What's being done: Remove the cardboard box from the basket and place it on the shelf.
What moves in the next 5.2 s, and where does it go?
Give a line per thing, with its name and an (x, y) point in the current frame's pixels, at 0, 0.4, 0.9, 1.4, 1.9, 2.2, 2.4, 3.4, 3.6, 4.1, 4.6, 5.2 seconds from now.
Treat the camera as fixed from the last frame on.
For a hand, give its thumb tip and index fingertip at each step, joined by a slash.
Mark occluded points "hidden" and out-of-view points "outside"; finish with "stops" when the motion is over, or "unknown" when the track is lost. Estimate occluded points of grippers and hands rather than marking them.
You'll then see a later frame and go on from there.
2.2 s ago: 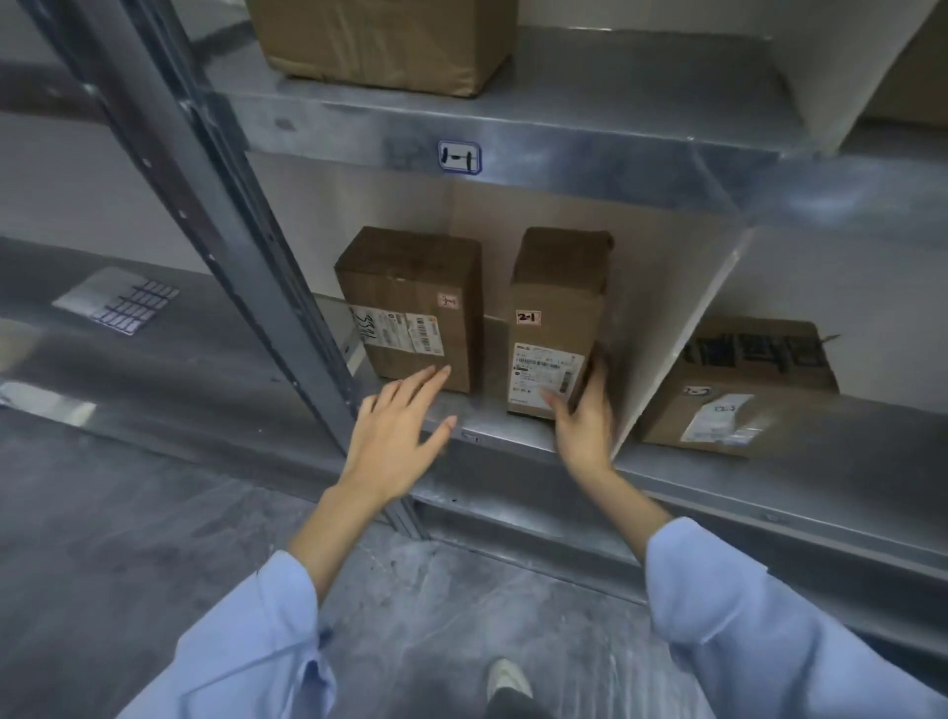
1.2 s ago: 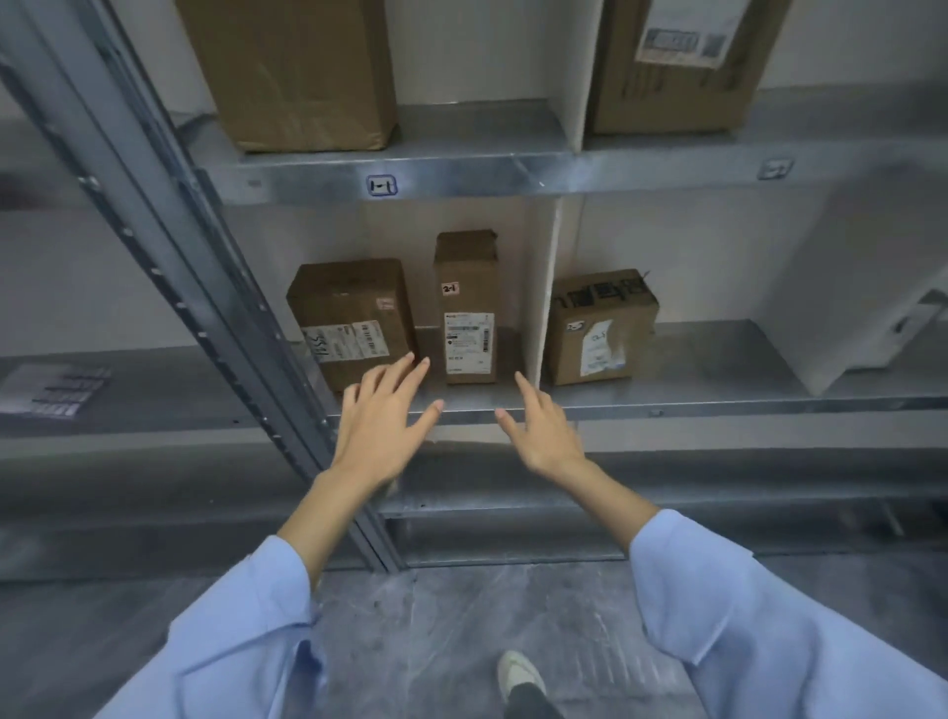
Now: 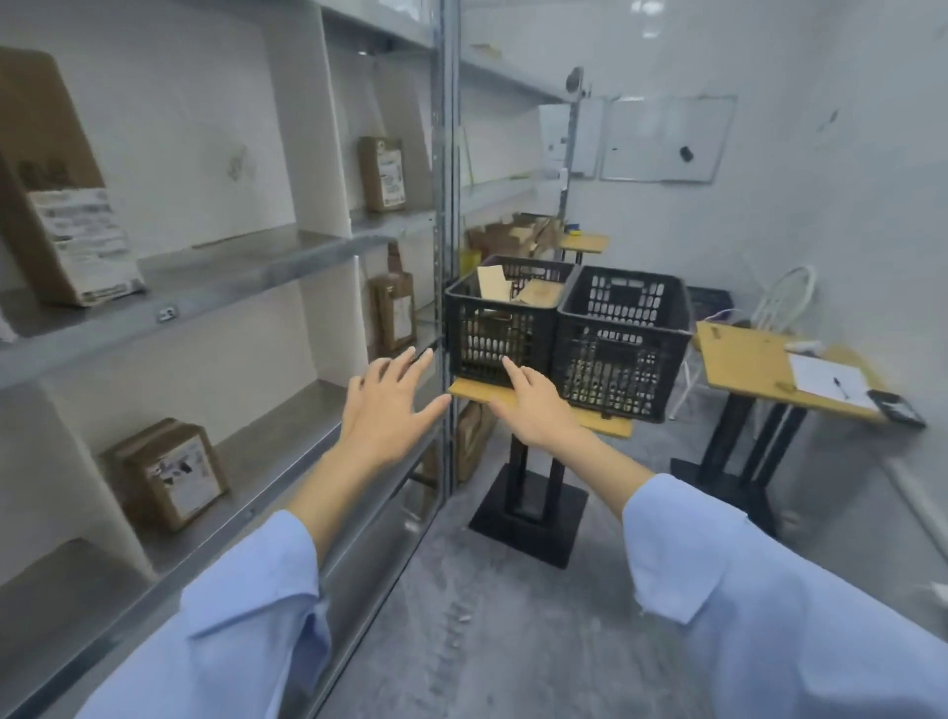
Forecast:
tall narrow cardboard box marked 1-1: (493, 285) (493, 285) (493, 285) (493, 285) (493, 285) (499, 281) (499, 282) (502, 242) (500, 233) (507, 227) (495, 238) (413, 258)
left hand: (446, 389)/(428, 344) (519, 319)/(503, 288) (495, 281)/(484, 263) (494, 284)/(482, 271) (502, 277)/(490, 265) (502, 282)/(486, 267) (502, 285)/(485, 268) (498, 256)/(489, 241) (498, 253)/(488, 239) (505, 247)/(491, 222) (506, 258)/(474, 229) (439, 293)/(394, 255)
right hand: (487, 392)/(506, 354) (554, 317)/(566, 291) (524, 278)/(531, 260) (504, 285)/(505, 272) (503, 276)/(504, 268) (503, 280)/(507, 270) (504, 281)/(505, 274) (505, 252)/(516, 233) (506, 244)/(515, 230) (510, 241)/(519, 220) (508, 261)/(509, 223) (445, 296)/(430, 250)

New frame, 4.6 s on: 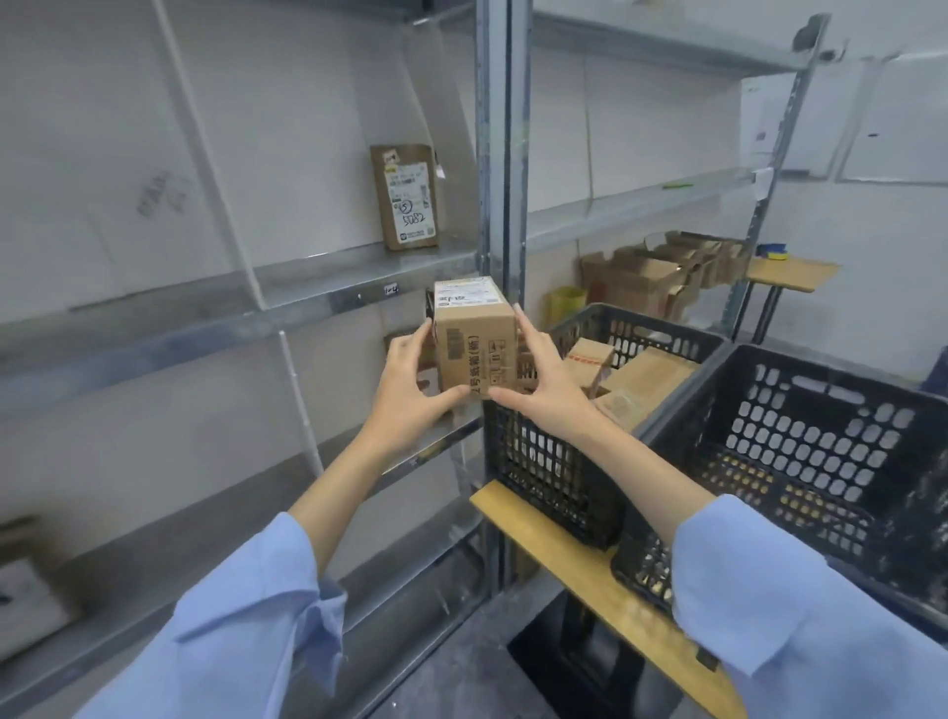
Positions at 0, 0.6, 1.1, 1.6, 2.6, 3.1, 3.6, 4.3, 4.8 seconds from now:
tall narrow cardboard box marked 1-1: (474, 338) (247, 388) outside hidden hidden hidden hidden hidden hidden
left hand: (476, 386)/(436, 318) (261, 474)/(179, 392) outside unknown
right hand: (489, 387)/(515, 308) (279, 477)/(298, 368) outside outside unknown

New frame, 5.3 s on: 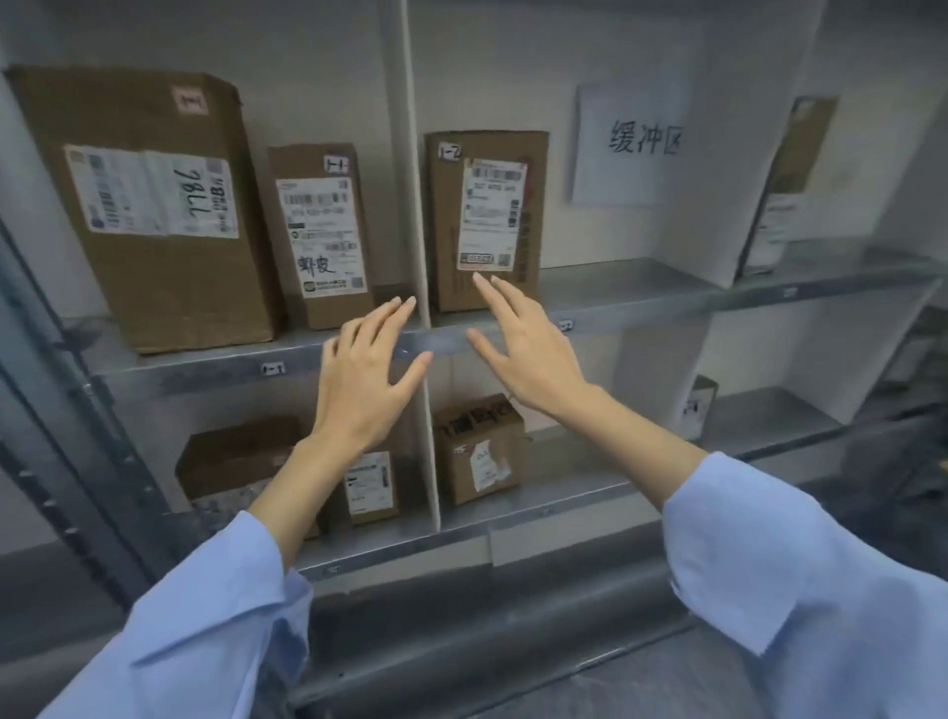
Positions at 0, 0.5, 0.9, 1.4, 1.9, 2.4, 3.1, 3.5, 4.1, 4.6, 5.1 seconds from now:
left hand: (427, 351)/(412, 301) (823, 370)/(790, 316) outside outside outside outside outside outside outside outside outside
right hand: (469, 325)/(480, 268) (877, 372)/(904, 318) outside outside outside outside outside outside outside outside outside

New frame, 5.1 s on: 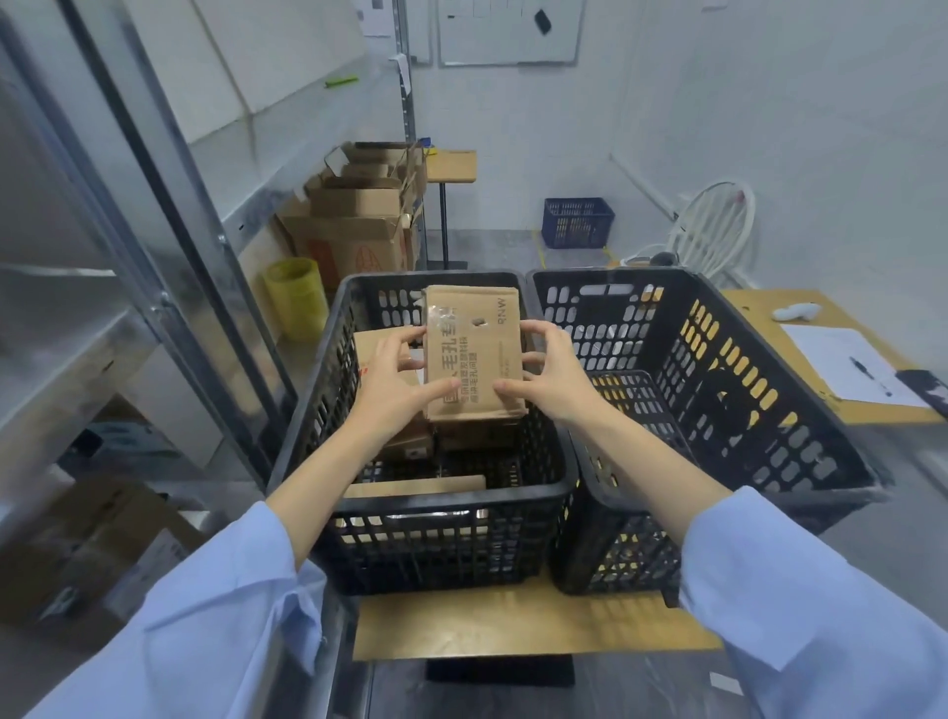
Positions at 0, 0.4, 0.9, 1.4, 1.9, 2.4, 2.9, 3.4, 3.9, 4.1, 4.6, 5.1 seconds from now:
small printed cardboard box marked 1-2: (474, 353) (484, 353) (480, 320) (457, 309) (439, 496) hidden hidden hidden hidden hidden hidden hidden
left hand: (459, 378)/(427, 328) (478, 378)/(435, 309) (468, 354)/(429, 300) (457, 374)/(399, 316) (445, 548)/(266, 512) unknown
right hand: (493, 385)/(516, 326) (501, 368)/(525, 311) (500, 372)/(526, 308) (475, 374)/(490, 288) (435, 545)/(380, 406) unknown

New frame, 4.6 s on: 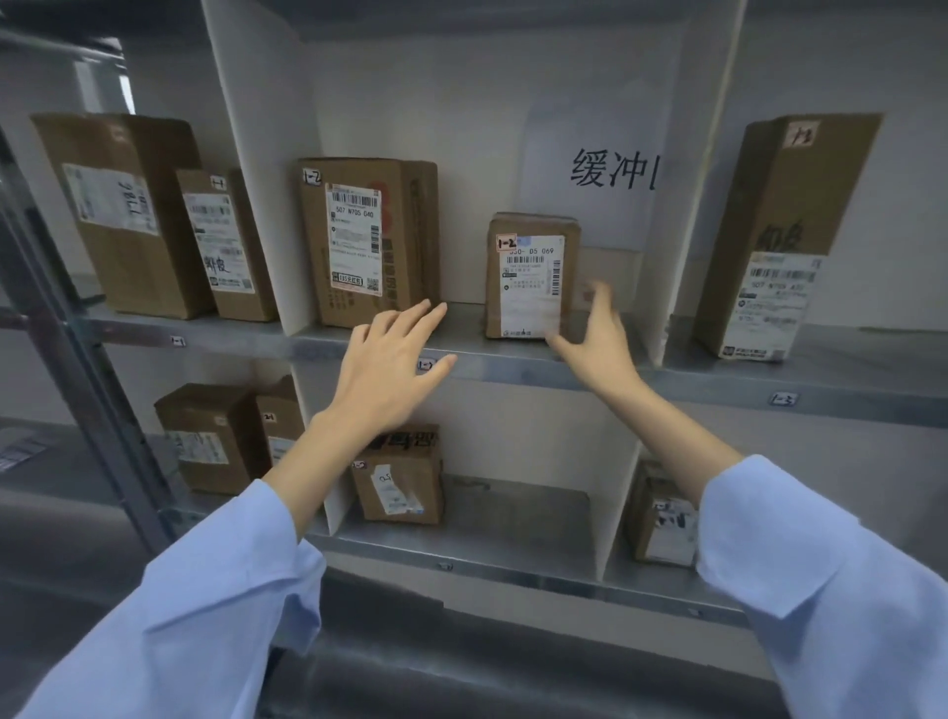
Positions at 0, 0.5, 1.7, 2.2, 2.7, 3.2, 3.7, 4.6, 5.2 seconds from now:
left hand: (451, 353)/(442, 302) (650, 459)/(633, 381) unknown
right hand: (549, 332)/(580, 284) (733, 468)/(764, 402) unknown

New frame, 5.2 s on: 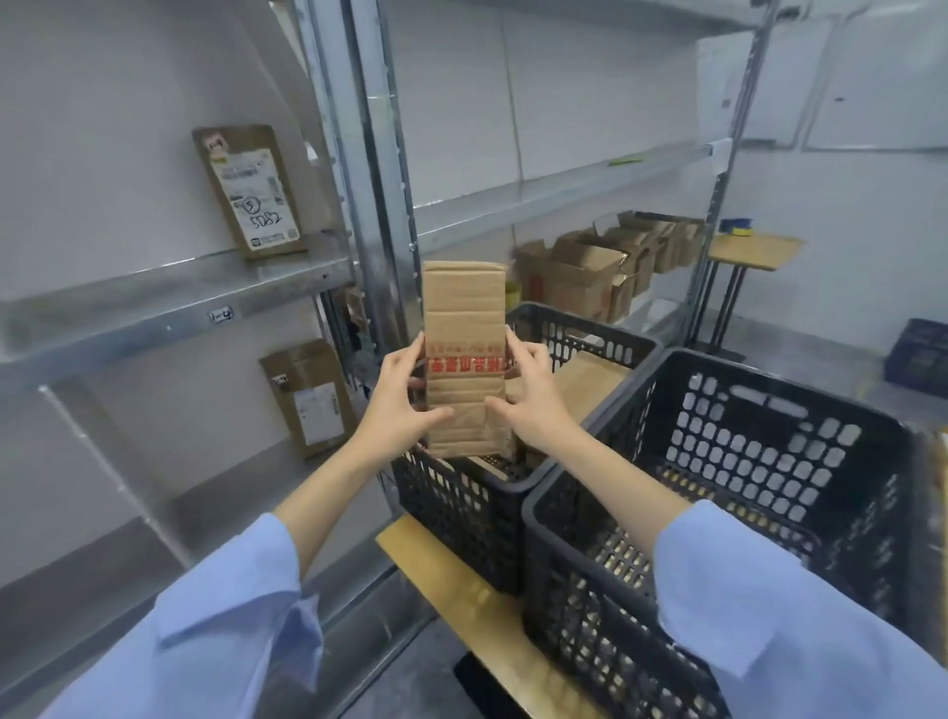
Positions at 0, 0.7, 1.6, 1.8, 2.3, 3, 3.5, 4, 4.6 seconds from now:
long cardboard box with red-printed tape marked 2-2: (465, 357) (285, 394) outside outside hidden hidden hidden outside outside
left hand: (457, 406)/(424, 328) (277, 477)/(217, 404) outside unknown
right hand: (488, 396)/(509, 325) (291, 460)/(321, 374) outside outside unknown

